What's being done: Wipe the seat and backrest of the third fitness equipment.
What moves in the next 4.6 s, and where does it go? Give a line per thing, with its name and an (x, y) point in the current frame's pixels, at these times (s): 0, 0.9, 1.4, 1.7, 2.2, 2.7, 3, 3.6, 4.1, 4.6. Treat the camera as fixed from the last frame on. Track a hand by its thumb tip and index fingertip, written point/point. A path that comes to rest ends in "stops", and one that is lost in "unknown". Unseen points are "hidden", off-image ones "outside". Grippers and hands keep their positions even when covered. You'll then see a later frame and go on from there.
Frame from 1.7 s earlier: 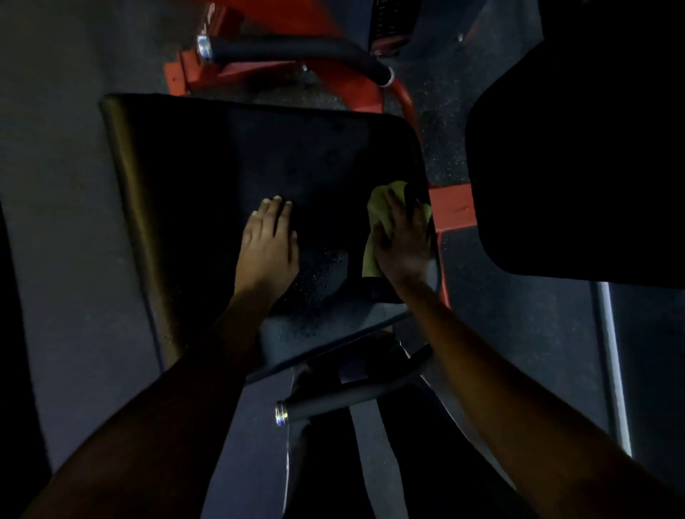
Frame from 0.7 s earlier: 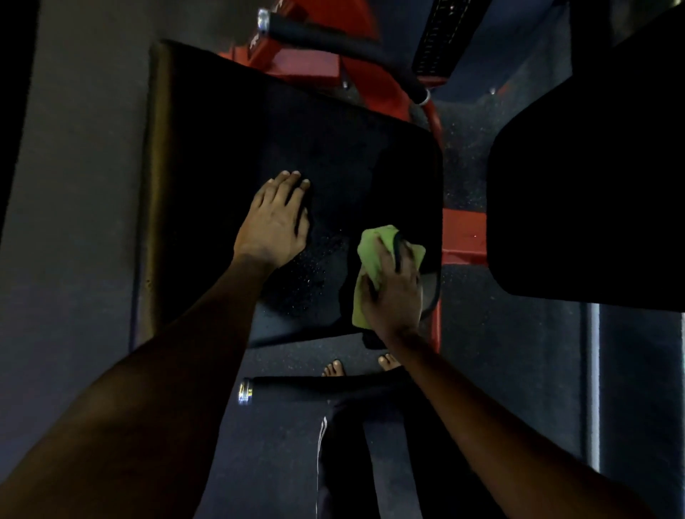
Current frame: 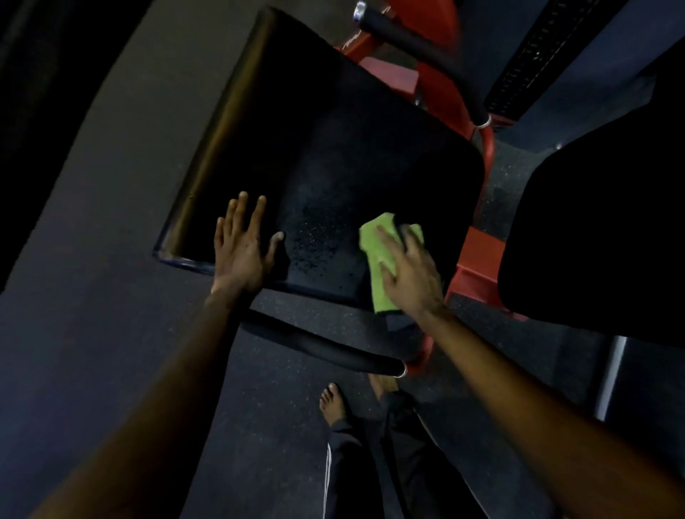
green and grey cleaning cloth: (391, 265) (346, 270) (334, 285) (313, 287) (311, 284) (281, 267) (243, 256) (231, 259) (248, 250) (212, 248)
left hand: (279, 231)/(258, 198) (233, 252)/(182, 221) (192, 260)/(157, 238) (169, 272)/(155, 242) (209, 295)/(182, 274) (247, 317)/(245, 311) (254, 325)/(223, 306) (247, 326)/(231, 308) (244, 321)/(223, 301) (247, 319)/(215, 307)
right hand: (382, 266)/(379, 227) (320, 271)/(315, 236) (332, 293)/(286, 276) (321, 299)/(271, 290) (300, 293)/(263, 274) (274, 278)/(237, 256) (233, 267)/(193, 251) (240, 284)/(195, 288) (235, 257)/(197, 242) (223, 269)/(183, 275)

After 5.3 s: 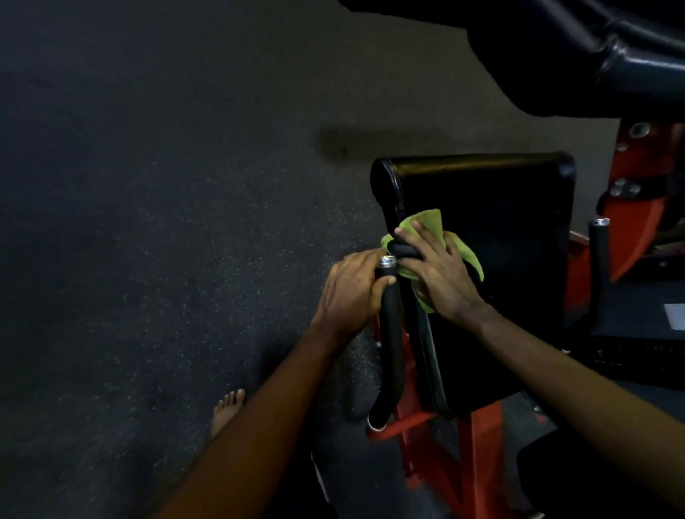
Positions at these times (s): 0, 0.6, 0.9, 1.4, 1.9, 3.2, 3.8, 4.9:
green and grey cleaning cloth: (430, 257) (443, 315) (444, 324) (456, 378) (455, 413) (453, 423) (433, 427) (493, 346)
left hand: (390, 276)/(383, 251) (391, 279)/(381, 253) (392, 279)/(385, 259) (399, 282)/(407, 243) (414, 268)/(413, 231) (466, 382)/(485, 358) (466, 382)/(486, 359) (442, 251)/(444, 208)
right hand: (415, 286)/(394, 255) (426, 341)/(407, 309) (426, 344)/(407, 311) (435, 398)/(419, 367) (438, 419)/(443, 391) (475, 420)/(494, 423) (464, 429)/(475, 429) (492, 327)/(533, 335)

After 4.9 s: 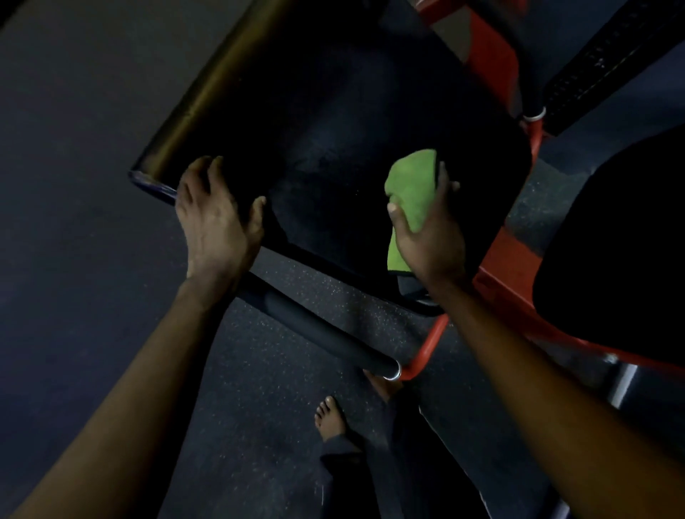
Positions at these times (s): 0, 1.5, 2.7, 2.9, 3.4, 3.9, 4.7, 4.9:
green and grey cleaning cloth: (414, 217) (269, 109) (247, 80) (207, 121) (315, 100) (401, 111) (346, 33) (301, 62)
left hand: (261, 197)/(215, 157) (222, 189)/(165, 164) (204, 195)/(151, 171) (196, 206)/(146, 174) (211, 187)/(153, 164) (231, 109)/(194, 86) (233, 112)/(194, 88) (232, 114)/(193, 90)
right hand: (392, 204)/(445, 164) (217, 119)/(215, 68) (188, 89)/(189, 41) (169, 142)/(147, 102) (276, 99)/(289, 56) (384, 105)/(406, 69) (310, 24)/outside (269, 67)/(256, 19)

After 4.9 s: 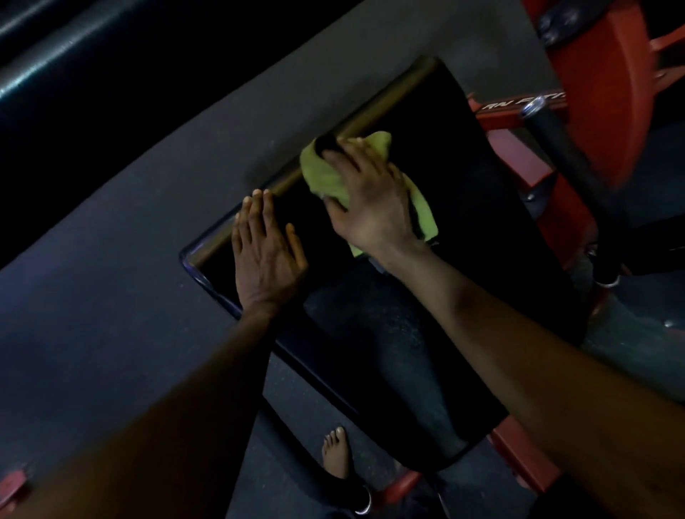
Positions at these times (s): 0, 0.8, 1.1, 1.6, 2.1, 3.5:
green and grey cleaning cloth: (366, 195) (418, 148) (367, 167) (451, 233) (506, 275) (434, 108)
left hand: (286, 226)/(260, 196) (287, 228)/(261, 196) (287, 227)/(262, 196) (286, 227)/(262, 194) (303, 226)/(283, 190) (377, 158)/(360, 125)
right hand: (334, 194)/(336, 149) (385, 137)/(404, 110) (349, 180)/(350, 125) (426, 228)/(471, 196) (490, 263)/(540, 246) (399, 115)/(399, 77)

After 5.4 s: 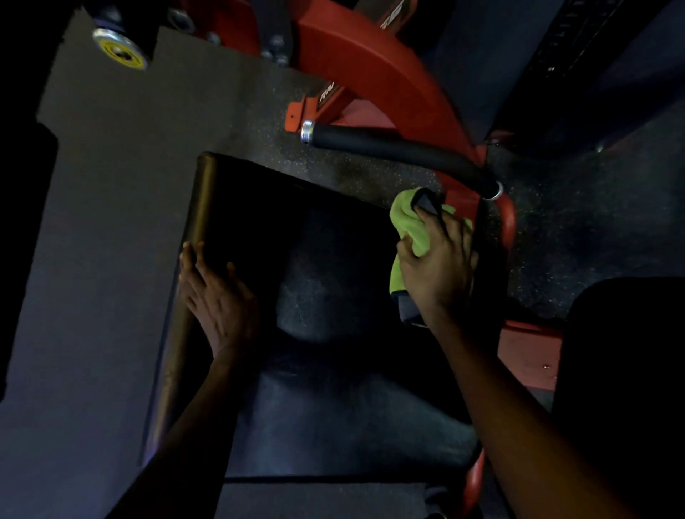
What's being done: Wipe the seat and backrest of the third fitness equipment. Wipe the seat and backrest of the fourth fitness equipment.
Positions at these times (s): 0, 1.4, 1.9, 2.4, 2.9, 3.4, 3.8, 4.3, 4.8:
green and grey cleaning cloth: (426, 253) (382, 215) (426, 237) (447, 248) (487, 226) hidden hidden hidden hidden
left hand: (236, 261)/(210, 236) (321, 239)/(308, 198) (324, 238)/(310, 199) (321, 233)/(311, 200) (309, 268)/(298, 203) unknown
right hand: (403, 239)/(418, 208) (351, 193)/(353, 181) (401, 228)/(414, 205) (433, 217)/(449, 198) (447, 130)/(464, 128) unknown

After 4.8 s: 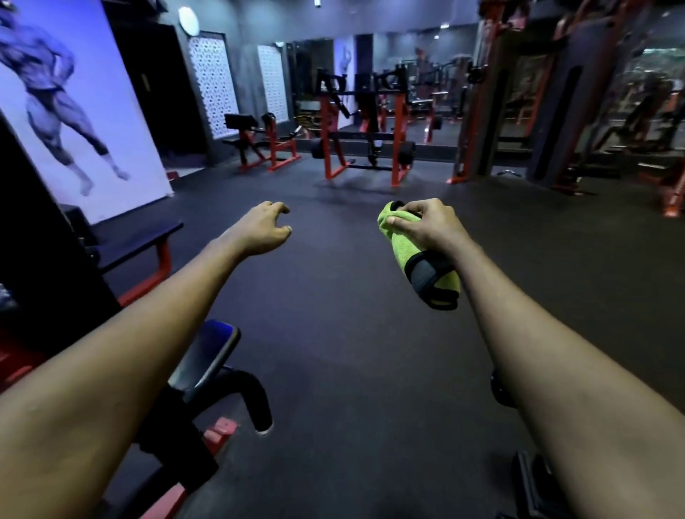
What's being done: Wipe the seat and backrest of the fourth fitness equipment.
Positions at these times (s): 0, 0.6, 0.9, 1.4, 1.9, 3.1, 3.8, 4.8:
green and grey cleaning cloth: (417, 254) (343, 211) (296, 208) (211, 219) (130, 237) (13, 288) (19, 296) (30, 302)
left hand: (289, 227)/(286, 212) (244, 218)/(230, 203) (196, 226)/(177, 211) (106, 255)/(82, 244) (37, 291)/outside (9, 303)/outside (14, 289)/outside (8, 303)/outside
right hand: (384, 219)/(394, 213) (315, 188)/(319, 187) (269, 190)/(269, 189) (178, 208)/(177, 207) (94, 230)/(92, 231) (6, 288)/outside (7, 289)/outside (20, 296)/(6, 301)

